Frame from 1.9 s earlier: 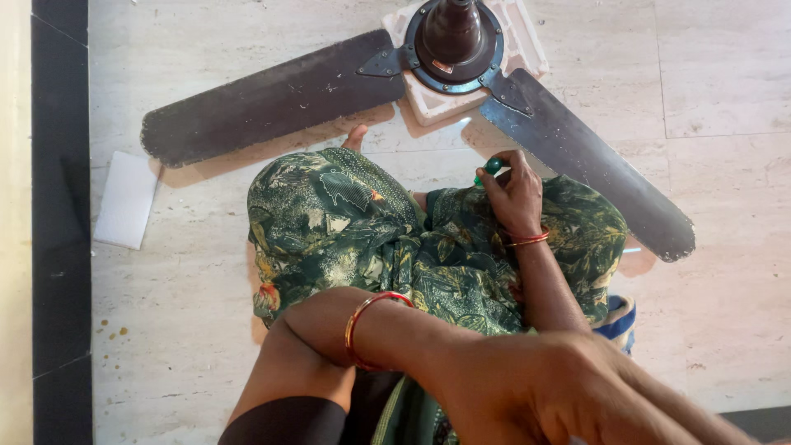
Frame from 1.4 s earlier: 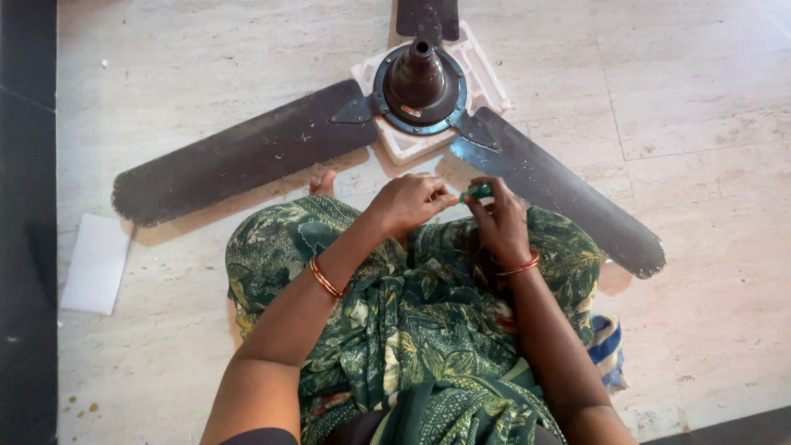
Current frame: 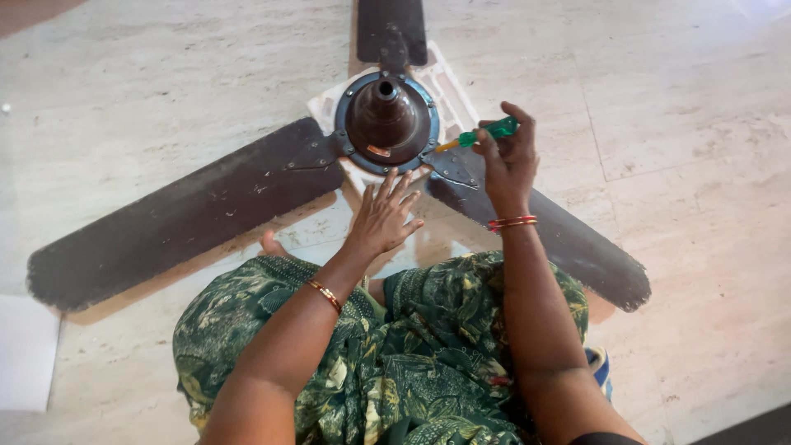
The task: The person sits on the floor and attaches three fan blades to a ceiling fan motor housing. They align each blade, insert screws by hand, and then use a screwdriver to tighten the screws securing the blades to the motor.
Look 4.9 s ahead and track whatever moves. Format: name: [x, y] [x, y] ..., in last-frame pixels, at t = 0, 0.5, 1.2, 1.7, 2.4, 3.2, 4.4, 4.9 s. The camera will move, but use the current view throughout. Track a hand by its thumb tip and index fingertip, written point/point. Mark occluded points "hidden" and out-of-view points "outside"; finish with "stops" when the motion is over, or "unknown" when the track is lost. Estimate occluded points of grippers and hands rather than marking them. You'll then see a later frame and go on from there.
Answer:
green-handled screwdriver: [476, 136] [465, 135] [445, 137] [458, 139] stops
right hand: [481, 131]/[503, 106] [469, 131]/[488, 102] [439, 142]/[446, 106] [462, 140]/[473, 103] [464, 139]/[480, 101] [462, 142]/[473, 104] [470, 137]/[486, 98] [468, 136]/[483, 96]

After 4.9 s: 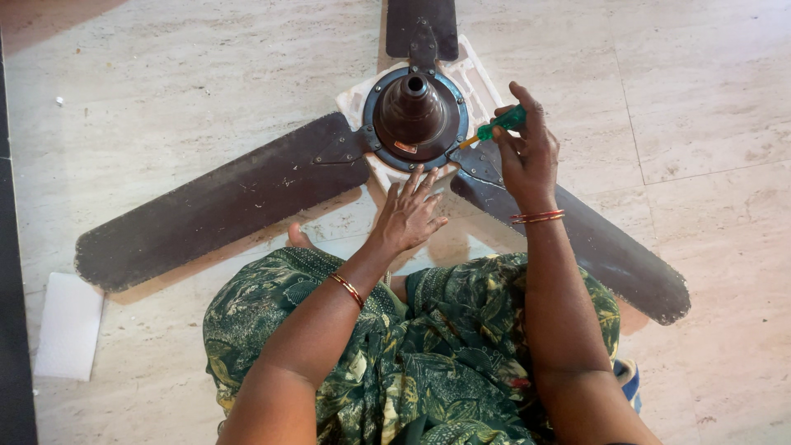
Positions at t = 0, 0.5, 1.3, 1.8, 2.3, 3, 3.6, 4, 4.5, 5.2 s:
green-handled screwdriver: [488, 130] [478, 135] [468, 134] [464, 131] [476, 125] [467, 135] [475, 136] [470, 138] [477, 137] [480, 140]
right hand: [495, 127]/[513, 85] [485, 132]/[493, 90] [477, 135]/[473, 90] [453, 133]/[464, 112] [461, 122]/[482, 113] [460, 138]/[466, 120] [467, 132]/[479, 119] [461, 142]/[472, 120] [479, 123]/[477, 119] [477, 147]/[480, 128]

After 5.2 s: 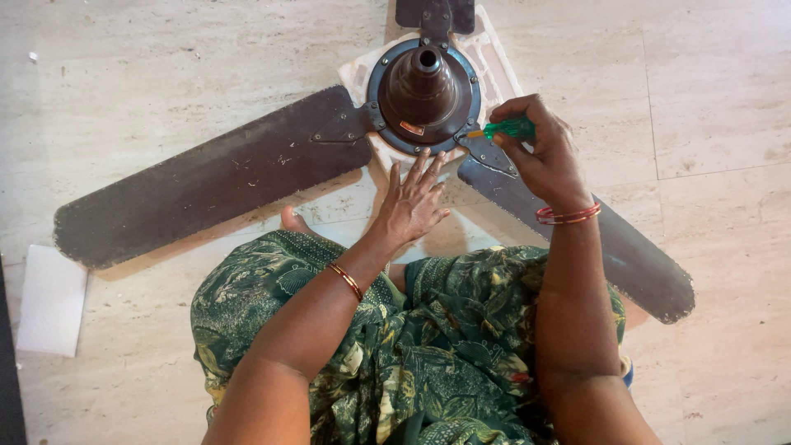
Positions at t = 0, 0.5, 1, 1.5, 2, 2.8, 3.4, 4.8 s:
green-handled screwdriver: [497, 130] [490, 129] [488, 130] [545, 113] [542, 113] [525, 115] [520, 113] [512, 104]
right hand: [494, 137]/[499, 116] [488, 133]/[497, 114] [483, 131]/[498, 118] [541, 113]/[570, 101] [542, 113]/[572, 99] [525, 115]/[554, 100] [519, 112]/[547, 97] [496, 97]/[534, 86]

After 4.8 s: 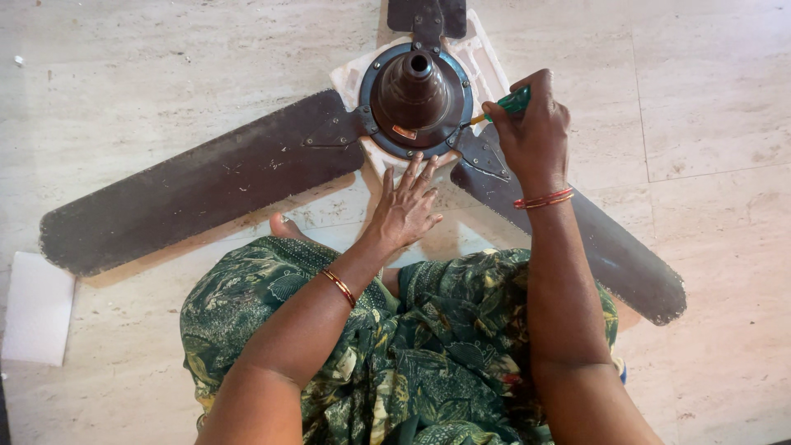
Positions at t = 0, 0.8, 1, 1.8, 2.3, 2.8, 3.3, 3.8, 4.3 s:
green-handled screwdriver: [498, 109] [497, 110] [501, 110] [497, 109] [491, 114] [497, 113] [507, 111] [492, 105] [510, 98]
right hand: [483, 103]/[519, 92] [495, 111]/[511, 87] [496, 109]/[519, 87] [495, 110]/[493, 76] [515, 56]/[519, 104] [551, 50]/[533, 100] [515, 83]/[535, 90] [488, 109]/[501, 86] [520, 88]/[536, 68]

